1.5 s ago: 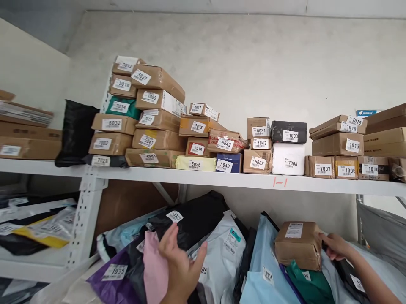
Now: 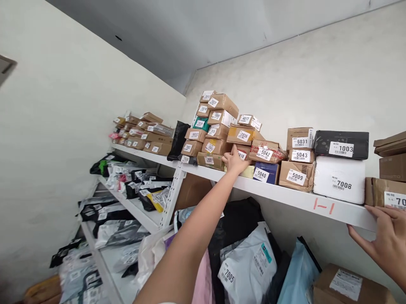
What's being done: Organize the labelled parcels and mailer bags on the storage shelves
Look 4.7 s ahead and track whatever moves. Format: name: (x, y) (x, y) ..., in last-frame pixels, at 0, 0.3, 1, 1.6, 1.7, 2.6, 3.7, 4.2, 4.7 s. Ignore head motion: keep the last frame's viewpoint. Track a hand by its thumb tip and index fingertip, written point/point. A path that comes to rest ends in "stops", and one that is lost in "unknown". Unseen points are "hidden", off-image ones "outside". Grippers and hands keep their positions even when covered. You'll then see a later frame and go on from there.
red-printed box 5042: (266, 152) (266, 152) (264, 151) (258, 146) (256, 145) (246, 125) (229, 120) stops
small box 4017: (249, 122) (249, 122) (249, 122) (249, 122) (249, 122) (232, 96) (244, 95) (247, 101) (282, 109)
left hand: (252, 161)/(234, 148) (251, 163)/(234, 143) (252, 163)/(242, 143) (252, 162)/(235, 142) (251, 158)/(233, 139) (238, 104)/(229, 91) (251, 105)/(244, 87) (253, 109)/(245, 97) (288, 119)/(283, 102)

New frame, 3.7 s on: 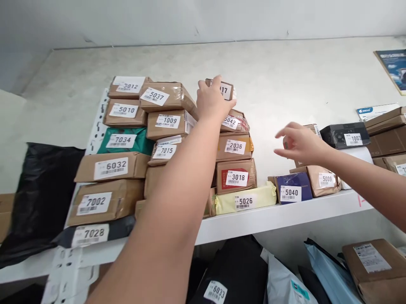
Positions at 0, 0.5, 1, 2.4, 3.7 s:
small box 4017: (222, 90) (226, 98) (280, 107) (253, 90) (261, 95)
box stack 5009, 5043, 6031: (316, 165) (316, 165) (316, 165) (311, 146) (276, 135)
left hand: (238, 103)/(220, 79) (239, 108)/(221, 93) (290, 117)/(279, 98) (262, 103)/(246, 79) (275, 102)/(259, 88)
right hand: (273, 151)/(274, 141) (324, 152)/(326, 151) (305, 169)/(320, 153) (307, 163)/(325, 138) (260, 155)/(284, 129)

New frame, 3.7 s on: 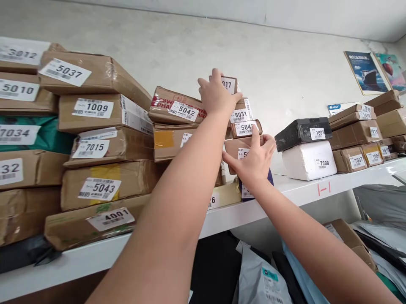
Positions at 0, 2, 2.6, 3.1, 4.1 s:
white parcel 7008 and black box 1003 stack: (307, 149) (307, 149) (310, 138) (300, 141) (276, 146)
brown box 7007: (350, 160) (350, 160) (350, 160) (350, 160) (329, 156)
right hand: (225, 153)/(252, 125) (233, 173)/(267, 140) (399, 124)/outside (393, 135)/outside (330, 161)/(332, 151)

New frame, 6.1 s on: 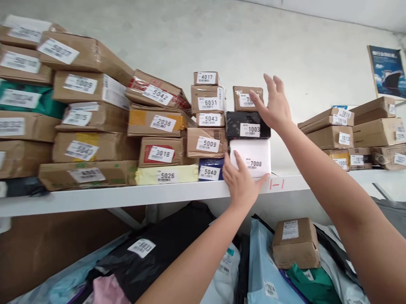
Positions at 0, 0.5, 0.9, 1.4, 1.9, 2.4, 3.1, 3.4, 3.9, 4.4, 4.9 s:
white parcel 7008 and black box 1003 stack: (249, 144) (261, 139) stops
box stack 1006, 1013, 1018, 1019: (331, 138) (331, 138) (325, 133) (309, 132) (282, 134) (292, 136) (277, 137) (281, 138) (285, 136) stops
small brown box 1014: (345, 133) (345, 133) (345, 133) (342, 132) (339, 133) (379, 133) stops
box stack 1023, 1025, 1026: (381, 133) (381, 133) (381, 133) (381, 133) (381, 133) (381, 133) (381, 133) (381, 133) (381, 133) (369, 129) (366, 129)
left hand: (262, 172)/(233, 151) (312, 169)/(302, 146) (337, 160)/(314, 140) (318, 160)/(296, 144) (292, 162)/(269, 146) (296, 138)/(278, 107) (289, 134)/(261, 106) (290, 140)/(265, 109) (295, 157)/(269, 132) (299, 155)/(284, 131) (299, 157)/(266, 137)
right hand: (250, 93)/(258, 80) outside (363, 153)/(363, 143) (330, 132)/(331, 122) (320, 129)/(324, 123) (333, 149)/(345, 130) (322, 156)/(351, 140) (322, 159)/(351, 140) (334, 153)/(362, 137) (363, 146)/(394, 133) (378, 136)/(376, 135)

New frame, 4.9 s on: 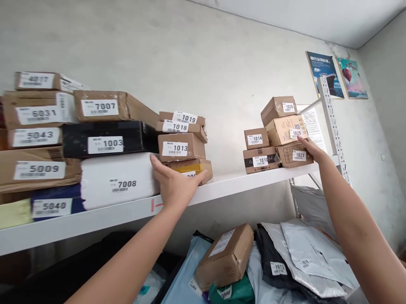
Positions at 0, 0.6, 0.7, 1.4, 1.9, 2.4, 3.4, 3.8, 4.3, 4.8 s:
box stack 1006, 1013, 1018, 1019: (183, 147) (185, 149) (185, 148) (184, 128) (180, 96) (165, 78) (166, 80) (160, 73) (171, 91) (163, 92)
small brown box 1014: (256, 139) (256, 139) (256, 139) (256, 139) (218, 145) (219, 144) (224, 145) (188, 147) (173, 150) (176, 149)
black-striped box 1010: (261, 160) (261, 160) (261, 160) (241, 164) (240, 164) (241, 167) (233, 168) (198, 175) (174, 179) (177, 179)
box stack 1023, 1025, 1026: (287, 131) (271, 133) (269, 135) stops
left hand: (205, 171)/(151, 155) (200, 174)/(150, 163) (200, 173)/(151, 162) (199, 153)/(152, 139) (194, 126)/(149, 105) (182, 114)/(139, 87) (178, 112)/(140, 89) (178, 107)/(134, 83) (186, 121)/(145, 95) (186, 123)/(145, 100)
right hand: (294, 137)/(300, 135) (276, 144)/(282, 140) (278, 142)/(295, 133) (222, 166)/(246, 148) (224, 166)/(242, 146) (203, 158)/(215, 135) (218, 173)/(236, 143) (175, 181)/(204, 145) (157, 183)/(187, 149) (174, 176)/(191, 155)

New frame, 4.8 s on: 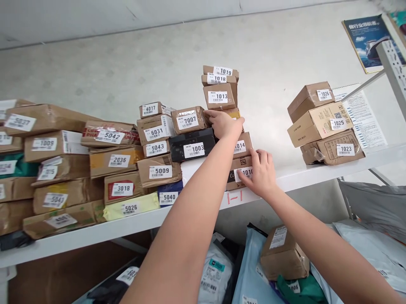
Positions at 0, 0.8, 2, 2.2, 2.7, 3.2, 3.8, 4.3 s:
box stack 1006, 1013, 1018, 1019: (221, 97) (224, 98) (227, 104) (228, 105) (227, 102) stops
box stack 1023, 1025, 1026: (322, 123) (322, 123) (322, 123) (322, 123) (322, 123) (315, 124) (276, 133) (277, 133)
left hand: (240, 122)/(210, 106) (243, 117)/(210, 85) (231, 76)/(201, 68) (233, 77)/(203, 69) (237, 87)/(201, 65) (234, 86)/(203, 55) (219, 140)/(204, 120) (253, 179)/(242, 154)
right hand: (239, 170)/(248, 150) (239, 170)/(248, 149) (249, 182)/(254, 159) (249, 182)/(253, 160) (313, 136)/(326, 116) (332, 124)/(324, 130) (285, 134)/(281, 142) (282, 151)/(299, 133)

